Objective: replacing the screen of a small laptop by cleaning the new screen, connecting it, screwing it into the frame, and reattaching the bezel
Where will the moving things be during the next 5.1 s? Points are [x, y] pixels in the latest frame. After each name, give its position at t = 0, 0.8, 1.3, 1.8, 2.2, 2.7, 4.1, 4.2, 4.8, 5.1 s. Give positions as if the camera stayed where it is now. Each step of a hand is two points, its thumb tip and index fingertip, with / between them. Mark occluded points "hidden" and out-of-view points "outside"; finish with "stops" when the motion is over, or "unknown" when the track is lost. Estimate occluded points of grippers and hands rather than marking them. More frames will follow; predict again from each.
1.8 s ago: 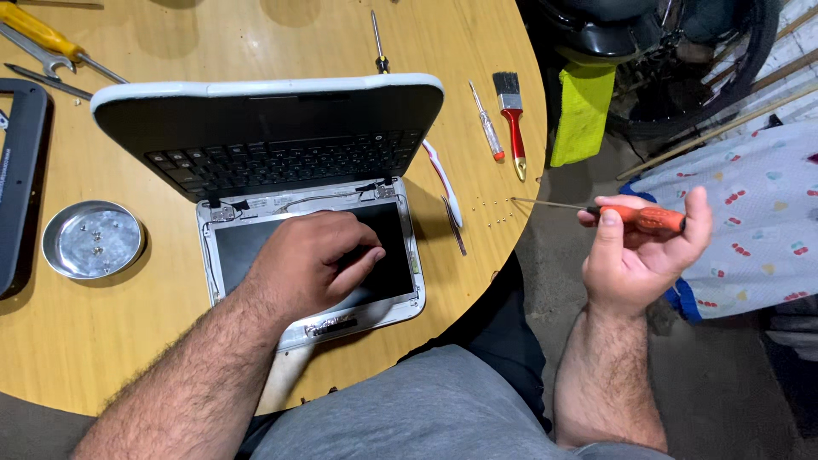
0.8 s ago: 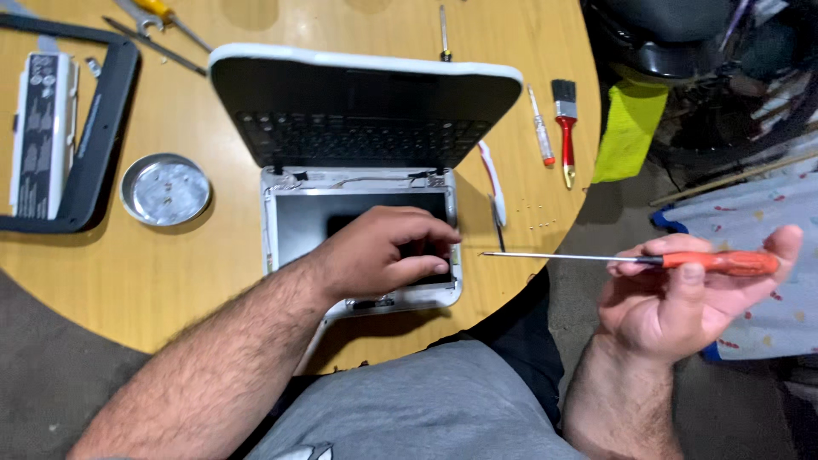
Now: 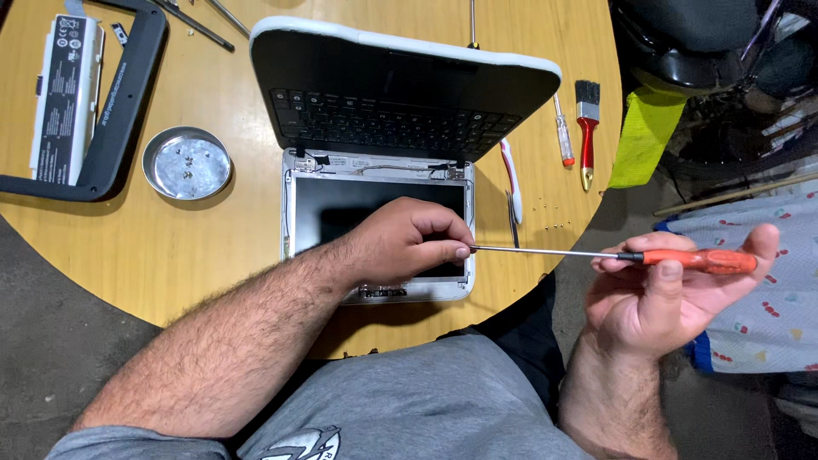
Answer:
orange-handled screwdriver: [633, 257] [630, 282] [628, 285] [627, 290] [639, 288] [640, 301] [559, 290] [554, 280] stops
tiny screw: [474, 248] [450, 216] [451, 212] [457, 215] [471, 217] [488, 269] [467, 271] stops
left hand: [467, 253]/[470, 252] [448, 218]/[461, 208] [449, 215]/[459, 205] [456, 217]/[468, 208] [460, 232]/[475, 185] [438, 275]/[460, 248] [434, 292]/[454, 265] [431, 293]/[453, 264] stops
right hand: [672, 260]/[765, 238] [672, 299]/[740, 306] [663, 303]/[736, 314] [660, 311]/[726, 322] [677, 308]/[746, 314] [661, 320]/[773, 346] [570, 312]/[621, 288] [562, 300]/[630, 280] [578, 312]/[618, 288] [599, 299]/[626, 283]

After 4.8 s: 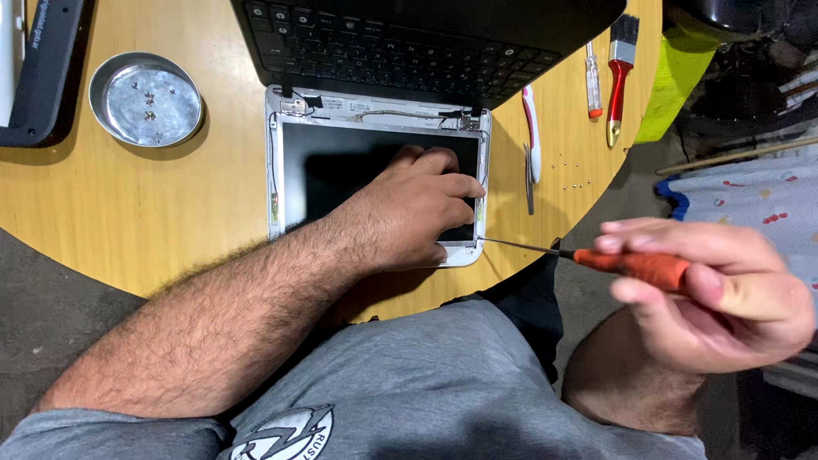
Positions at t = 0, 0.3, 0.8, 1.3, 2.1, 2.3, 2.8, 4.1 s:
orange-handled screwdriver: [591, 258] [593, 252] [590, 249] [595, 232] [595, 238] [586, 248] [588, 240] [798, 211]
right hand: [621, 293]/[687, 273] [647, 280]/[698, 268] [602, 270]/[697, 265] [628, 252]/[700, 221] [626, 260]/[700, 237] [608, 272]/[684, 254] [601, 257]/[687, 241] outside

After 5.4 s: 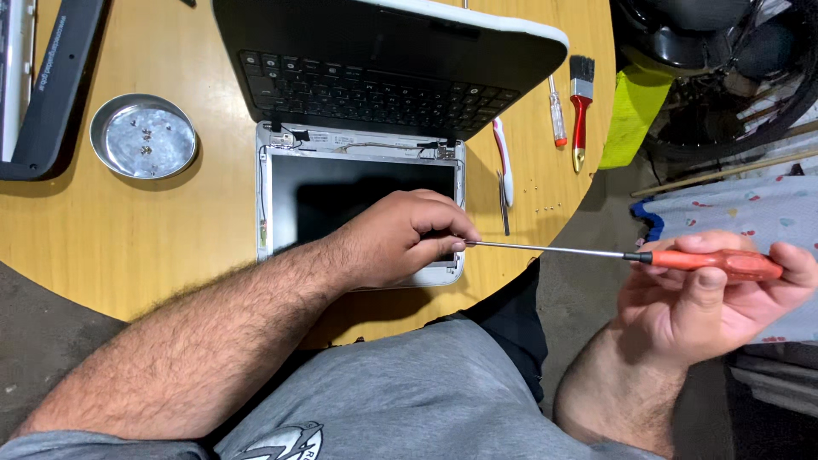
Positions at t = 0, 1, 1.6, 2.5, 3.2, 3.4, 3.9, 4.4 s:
orange-handled screwdriver: [645, 258] [644, 272] [650, 284] [431, 172] [247, 96] [248, 99] [251, 100] [243, 117]
tiny screw: [468, 241] [468, 244] [469, 244] [253, 187] [155, 151] [159, 153] [165, 156] [157, 157]
left hand: [461, 244]/[477, 242] [466, 250]/[465, 251] [468, 268]/[475, 230] [294, 243]/[275, 205] [296, 247]/[270, 219] stops
right hand: [712, 270]/[781, 252] [712, 298]/[785, 281] [725, 320]/[797, 307] [485, 187]/[589, 151] [288, 80]/[285, 7] [290, 89]/[288, 17] [285, 86]/[295, 22] [279, 113]/[273, 60]

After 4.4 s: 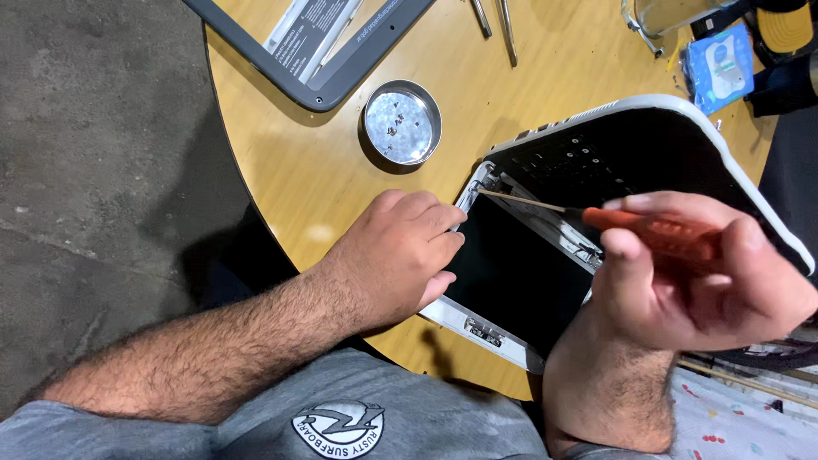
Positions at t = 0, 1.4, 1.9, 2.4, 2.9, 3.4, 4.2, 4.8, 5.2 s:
orange-handled screwdriver: [603, 218] [646, 230] [650, 215] [643, 227] [680, 214] [712, 204] [713, 196] outside outside
tiny screw: [479, 189] [573, 238] [580, 240] [581, 236] [615, 239] hidden hidden hidden hidden
left hand: [445, 280]/[446, 250] [446, 280]/[462, 245] [444, 279]/[461, 245] [449, 282]/[464, 245] [452, 281]/[465, 244] [455, 279]/[464, 247] [461, 274]/[471, 243] [474, 243]/[477, 193] [460, 254]/[453, 199]
right hand: [622, 227]/[745, 238] [594, 234]/[701, 234] [671, 202]/[720, 206] [618, 220]/[725, 219] [661, 210]/[714, 207] [685, 217]/[721, 212] [672, 202]/[739, 189] outside outside

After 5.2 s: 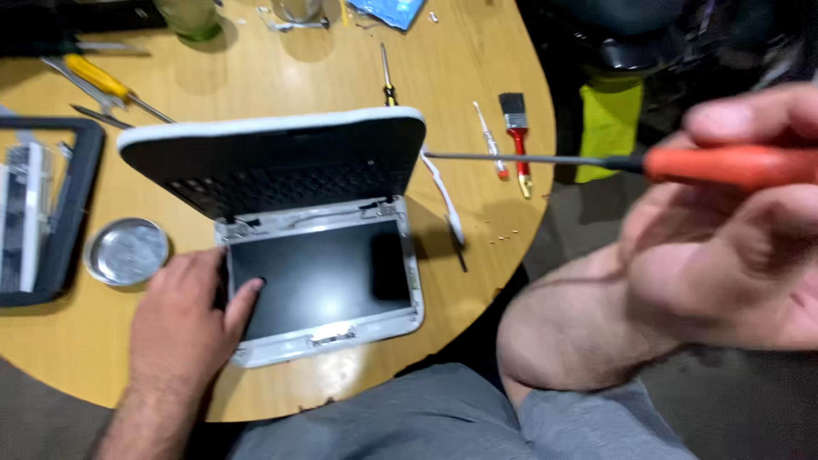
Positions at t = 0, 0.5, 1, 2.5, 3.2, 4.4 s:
orange-handled screwdriver: [645, 164] [596, 211] [594, 208] [584, 245] [582, 245] [512, 294]
tiny screw: hidden [507, 233] [503, 224] [411, 277] [412, 275] [401, 297]
left hand: [259, 287]/[222, 255] [256, 287]/[228, 258] [253, 289]/[235, 261] [414, 284]/[413, 278] [414, 284]/[411, 280] [409, 297]/[395, 297]
right hand: [816, 205]/[767, 119] [621, 194]/[669, 180] [622, 199]/[673, 186] [664, 241]/[723, 206] [665, 243]/[729, 210] [555, 311]/[637, 276]

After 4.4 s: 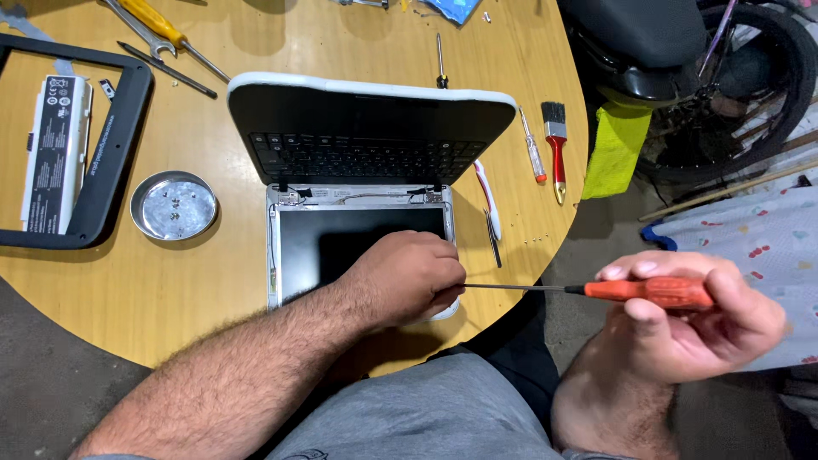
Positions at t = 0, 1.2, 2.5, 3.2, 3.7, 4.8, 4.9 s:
orange-handled screwdriver: [593, 290] [599, 248] [527, 189] [510, 174] [498, 168] [511, 158] [515, 152]
tiny screw: [460, 285] [452, 240] [418, 201] [413, 201] [415, 202] [423, 206] [423, 206]
left hand: [456, 286]/[442, 285] [437, 247]/[425, 232] [430, 252]/[414, 225] stops
right hand: [637, 309]/[728, 283] [652, 264]/[728, 248] [565, 189]/[615, 165] [546, 164]/[587, 138] [510, 150]/[556, 140] [541, 113]/[589, 138] [557, 114]/[595, 127]

